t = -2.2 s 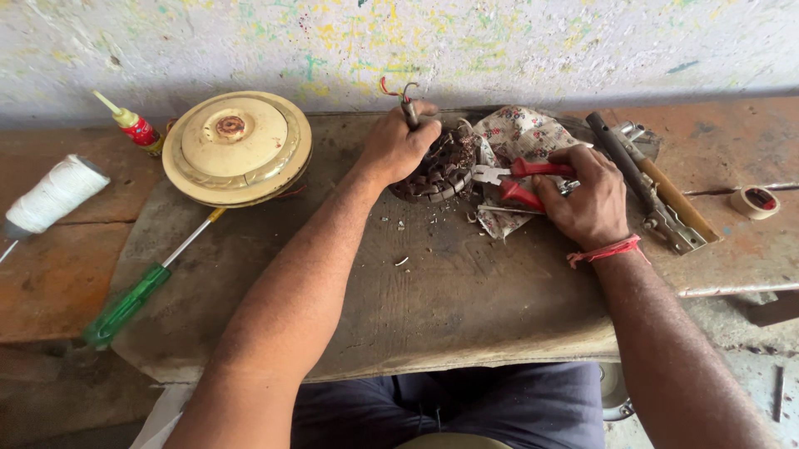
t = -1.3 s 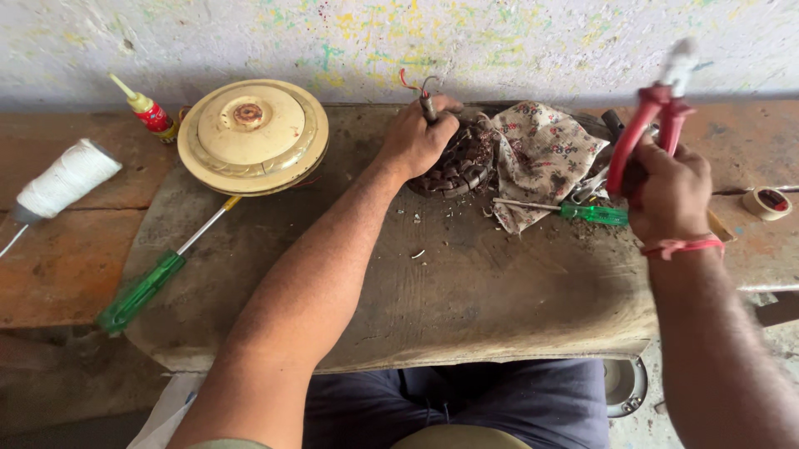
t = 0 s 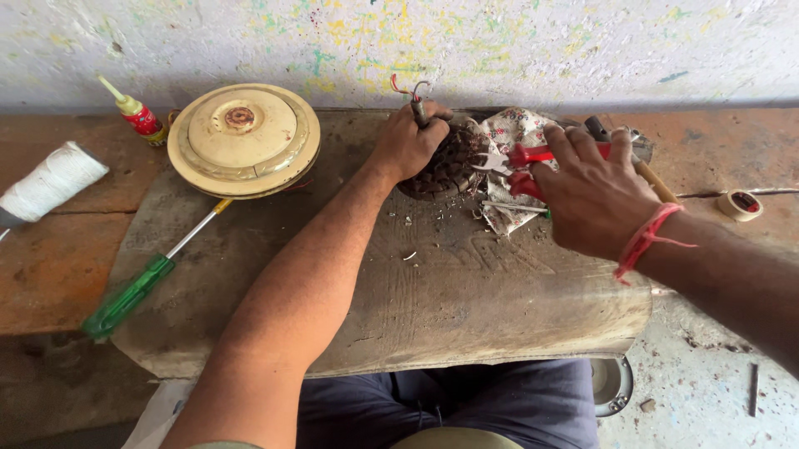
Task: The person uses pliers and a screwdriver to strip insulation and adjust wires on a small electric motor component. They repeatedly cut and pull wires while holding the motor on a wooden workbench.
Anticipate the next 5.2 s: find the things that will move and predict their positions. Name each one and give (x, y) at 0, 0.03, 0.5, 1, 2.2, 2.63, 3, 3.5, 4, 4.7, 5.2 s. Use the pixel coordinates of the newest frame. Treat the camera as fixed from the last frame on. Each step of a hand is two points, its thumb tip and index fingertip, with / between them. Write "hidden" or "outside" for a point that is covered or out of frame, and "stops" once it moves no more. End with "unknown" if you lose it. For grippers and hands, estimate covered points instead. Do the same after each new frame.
red-handled pliers: (524, 167) (522, 166) (511, 161) (520, 167) (560, 132) (558, 136) (554, 139) (550, 141) (530, 159) (611, 127) (544, 150)
motor stator with copper windings: (444, 163) (444, 163) (444, 163) (451, 159) (441, 161) (435, 153) (444, 143) stops
floral cloth rag: (514, 143) (514, 143) (514, 143) (514, 143) (514, 143) (514, 143) (514, 143) (514, 143) (514, 143) (541, 149) (566, 144)
left hand: (442, 126)/(447, 116) (442, 125)/(446, 116) (445, 122)/(445, 124) (444, 122)/(446, 121) (455, 76)/(414, 73) (473, 176)/(475, 142) (449, 144)/(448, 137) (448, 119)/(445, 113) (450, 133)/(447, 127) (458, 127)/(448, 118) (473, 128)/(458, 113)
right hand: (565, 205)/(534, 179) (562, 208)/(532, 183) (534, 197)/(546, 167) (550, 197)/(550, 195) (548, 160)/(564, 146) (547, 160)/(562, 148) (547, 164)/(559, 149) (540, 163)/(558, 155) (525, 187)/(536, 163) (596, 161)/(597, 147) (523, 174)/(564, 142)

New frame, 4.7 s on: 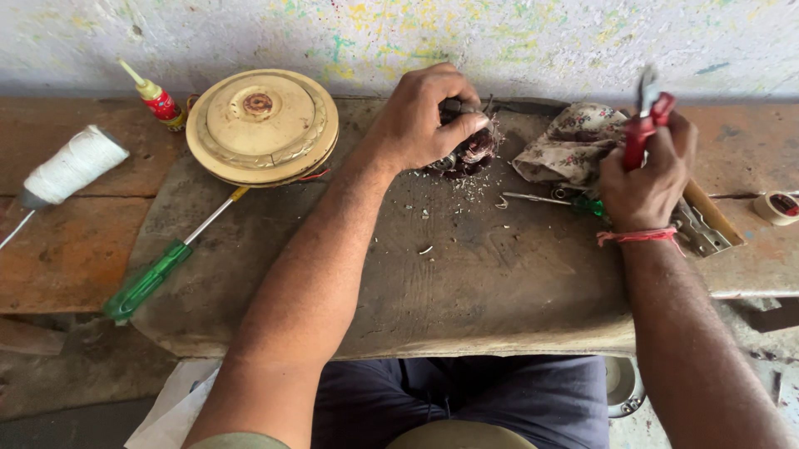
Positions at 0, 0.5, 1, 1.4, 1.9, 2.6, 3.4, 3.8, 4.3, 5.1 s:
red-handled pliers: (647, 121) (572, 144) (604, 151) (562, 178) (572, 184) (559, 195) (552, 181) (547, 170) (544, 152) (544, 175)
motor stator with copper windings: (462, 140) (467, 139) (467, 141) (476, 142) (475, 142) (478, 144) (475, 146) (471, 143) (462, 137) (473, 144)
floral cloth rag: (572, 146) (606, 136) stops
left hand: (481, 118)/(471, 108) (497, 119)/(481, 103) (490, 118)/(471, 113) (499, 124)/(480, 111) (502, 122)/(475, 117) (506, 137)/(475, 128) (509, 128)/(478, 124) (511, 116)/(468, 120) (511, 93)/(471, 105) (504, 124)/(465, 121)
right hand: (627, 157)/(630, 142) (548, 169)/(594, 137) (569, 185)/(581, 162) (553, 209)/(557, 203) (585, 228)/(570, 217) (600, 235)/(554, 223) (558, 196)/(536, 186) (551, 207)/(548, 195) (554, 179)/(555, 163) (539, 209)/(555, 195)

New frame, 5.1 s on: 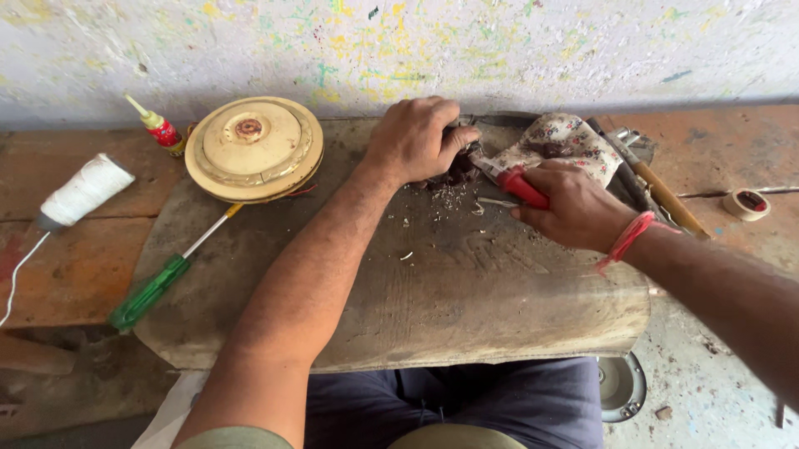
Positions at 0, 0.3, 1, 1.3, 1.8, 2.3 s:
red-handled pliers: (517, 183) (527, 183) (524, 189) (521, 180) (500, 179) (553, 174)
motor stator with copper windings: (449, 157) (456, 158) (457, 159) (452, 154) (439, 144) (431, 146)
left hand: (476, 138)/(441, 137) (480, 147)/(452, 135) (483, 149)/(449, 143) (483, 130)/(448, 136) (465, 107)/(435, 122) (453, 102)/(427, 118)
right hand: (514, 215)/(529, 202) (538, 200)/(544, 201) (533, 218)/(533, 219) (526, 210)/(524, 198) (507, 194)/(506, 163) (570, 180)/(559, 164)

